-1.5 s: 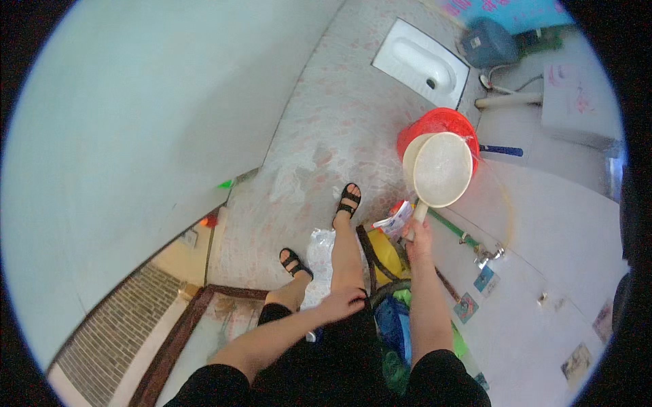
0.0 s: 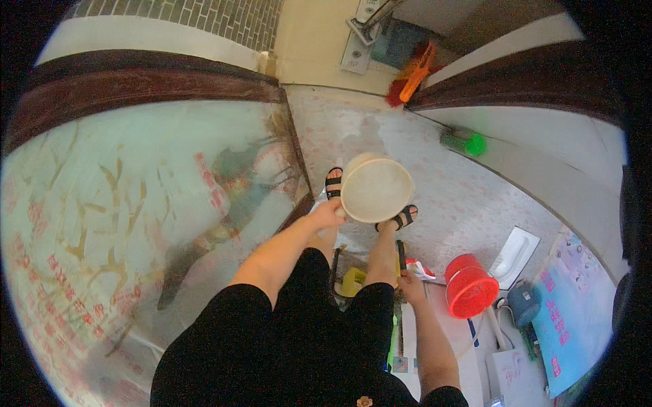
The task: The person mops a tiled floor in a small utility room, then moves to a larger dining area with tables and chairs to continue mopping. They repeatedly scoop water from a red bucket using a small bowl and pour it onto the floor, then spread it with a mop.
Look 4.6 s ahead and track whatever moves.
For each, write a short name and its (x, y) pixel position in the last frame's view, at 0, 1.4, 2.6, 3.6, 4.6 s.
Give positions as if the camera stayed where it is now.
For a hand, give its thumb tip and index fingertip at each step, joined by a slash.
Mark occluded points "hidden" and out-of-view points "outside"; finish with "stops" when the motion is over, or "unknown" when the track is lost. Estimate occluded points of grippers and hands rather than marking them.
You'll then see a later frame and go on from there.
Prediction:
cream plastic water scoop: (376, 190) (351, 159) (439, 254) (469, 299) (469, 299)
left hand: (345, 222)/(346, 208) (349, 185)/(343, 181) (325, 224)/(313, 213) (478, 207)/(474, 195) (477, 264)/(478, 257)
right hand: (396, 279)/(401, 271) (357, 262)/(356, 261) (441, 286)/(437, 281) (415, 287)/(409, 284) (230, 350)/(240, 342)

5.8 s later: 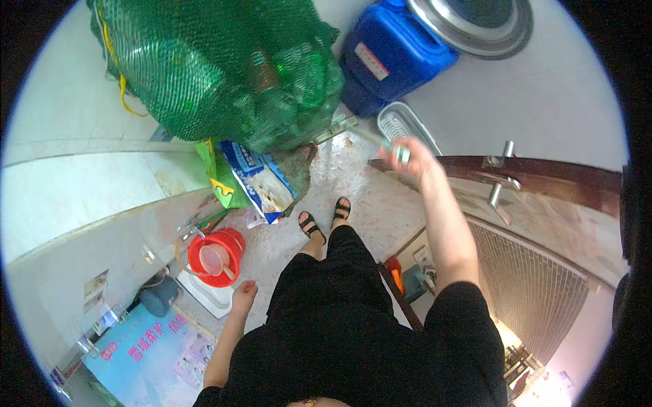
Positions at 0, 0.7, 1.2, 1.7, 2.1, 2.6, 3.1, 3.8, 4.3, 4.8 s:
pale green sponge mop: (373, 139) (375, 192) (359, 213) (338, 286) (338, 303) (354, 237) (360, 222) (371, 239) (378, 228) (312, 291)
frosted glass door with brown frame: (535, 214) (545, 207) (545, 221) (544, 235) (543, 245) (501, 279) (491, 278) (498, 279) (492, 284) (482, 270)
left hand: (256, 288)/(255, 284) (581, 207)/(595, 155) unknown
right hand: (394, 139)/(386, 140) (389, 224)/(389, 217) (365, 257)/(369, 252) (330, 336)/(333, 334) (337, 347)/(340, 345) (350, 290)/(355, 287) (347, 265)/(350, 264) (354, 281)/(354, 282) (357, 251)/(350, 255) (299, 320)/(295, 322)

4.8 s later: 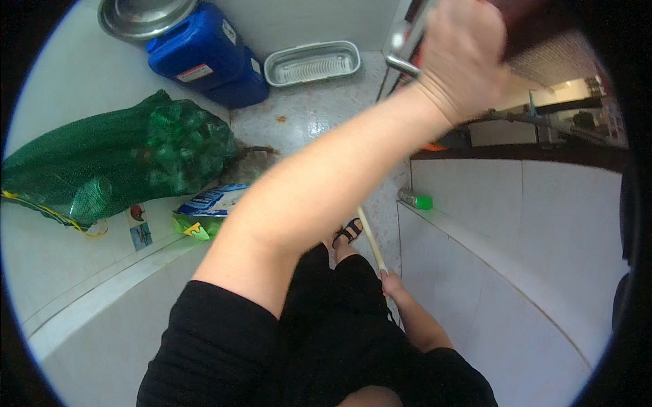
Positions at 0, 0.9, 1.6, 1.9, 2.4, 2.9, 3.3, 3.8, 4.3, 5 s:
pale green sponge mop: (370, 236) (387, 198) (405, 129) (395, 205) (400, 200) (425, 84) (408, 121) (393, 140) (391, 148) (349, 257)
frosted glass door with brown frame: (418, 36) (332, 4) outside outside outside outside outside outside outside outside
left hand: (508, 51)/(496, 15) outside outside outside outside outside/(164, 0) outside outside/(166, 4) outside outside
right hand: (383, 270)/(385, 276) (402, 237)/(404, 250) (413, 162)/(412, 179) (393, 246)/(389, 263) (410, 243)/(406, 261) (440, 106)/(443, 123) (410, 154)/(406, 170) (388, 170)/(383, 186) (384, 180)/(375, 193) (328, 296)/(323, 302)

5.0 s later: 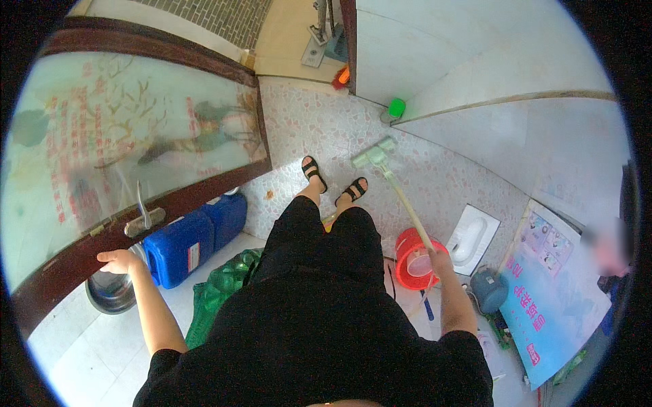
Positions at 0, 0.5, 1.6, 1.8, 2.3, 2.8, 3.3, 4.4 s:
pale green sponge mop: (409, 209) (424, 215) (446, 236) (444, 253) (396, 198) (364, 176) (321, 142) (450, 224)
frosted glass door with brown frame: (122, 148) (118, 150) (111, 134) (177, 92) stops
left hand: (96, 254)/(100, 265) (98, 254)/(102, 267) (129, 219)/(151, 215) (211, 191)/(214, 197) (367, 182)/(355, 189) (304, 172)/(311, 163) (241, 121)/(251, 119) (425, 213)/(427, 206)
right hand: (429, 250)/(434, 255) (446, 252)/(454, 258) (456, 270)/(459, 277) (438, 281)/(434, 290) (366, 184)/(360, 186) (342, 164)/(338, 164) (282, 118)/(277, 120) (441, 208)/(434, 208)

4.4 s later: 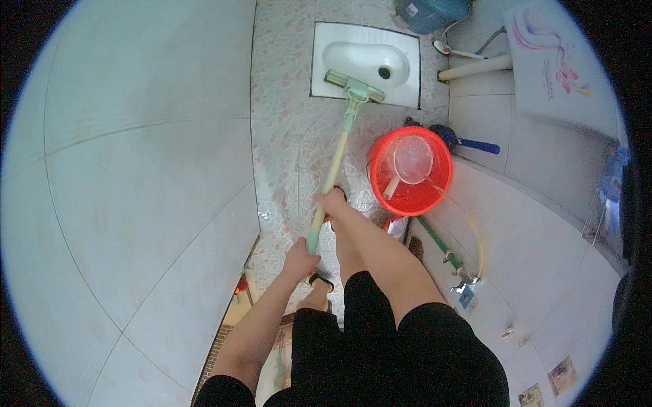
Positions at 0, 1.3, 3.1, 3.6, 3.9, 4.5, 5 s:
cream plastic water scoop: (412, 160) (412, 160) (419, 146) (433, 106) (435, 73) (406, 173) (400, 169)
pale green sponge mop: (335, 167) (344, 193) (309, 192) (328, 187) (328, 194) (322, 221) (323, 276)
left hand: (316, 258)/(310, 250) (299, 314)/(296, 301) (270, 337)/(266, 315) (303, 312)/(301, 289) (309, 313)/(309, 287) (299, 351)/(298, 323) outside/(281, 387)
right hand: (314, 195)/(321, 197) (388, 72)/(393, 74) (408, 190)/(409, 193) (428, 148)/(431, 155) (424, 131)/(442, 132) (409, 186)/(404, 189) (384, 85)/(389, 85)

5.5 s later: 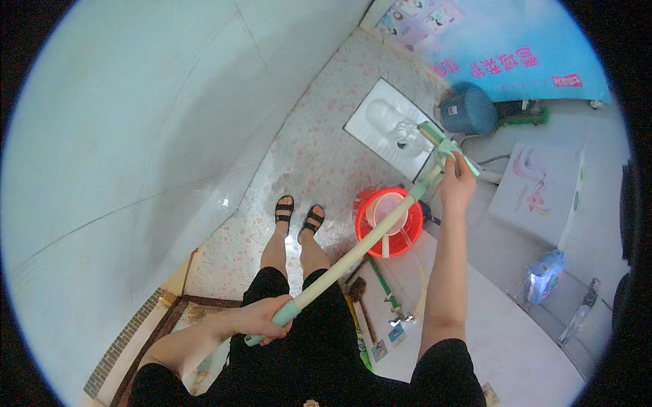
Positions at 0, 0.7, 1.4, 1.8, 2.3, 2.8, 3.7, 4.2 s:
pale green sponge mop: (366, 243) (295, 286) (211, 328) (181, 341) (145, 312) (182, 282) (181, 295) (208, 271)
frosted glass door with brown frame: (199, 361) (199, 361) (199, 361) (199, 361) (199, 361) outside outside outside
left hand: (286, 336)/(295, 316) (258, 365)/(263, 345) (227, 346)/(227, 341) (192, 358)/(191, 351) (151, 322)/(154, 318) outside outside outside
right hand: (450, 160)/(453, 154) (378, 184)/(381, 176) (223, 327)/(228, 326) (200, 341)/(203, 334) (156, 310)/(158, 303) (191, 283)/(195, 278) (177, 286)/(178, 275) (217, 263)/(230, 254)

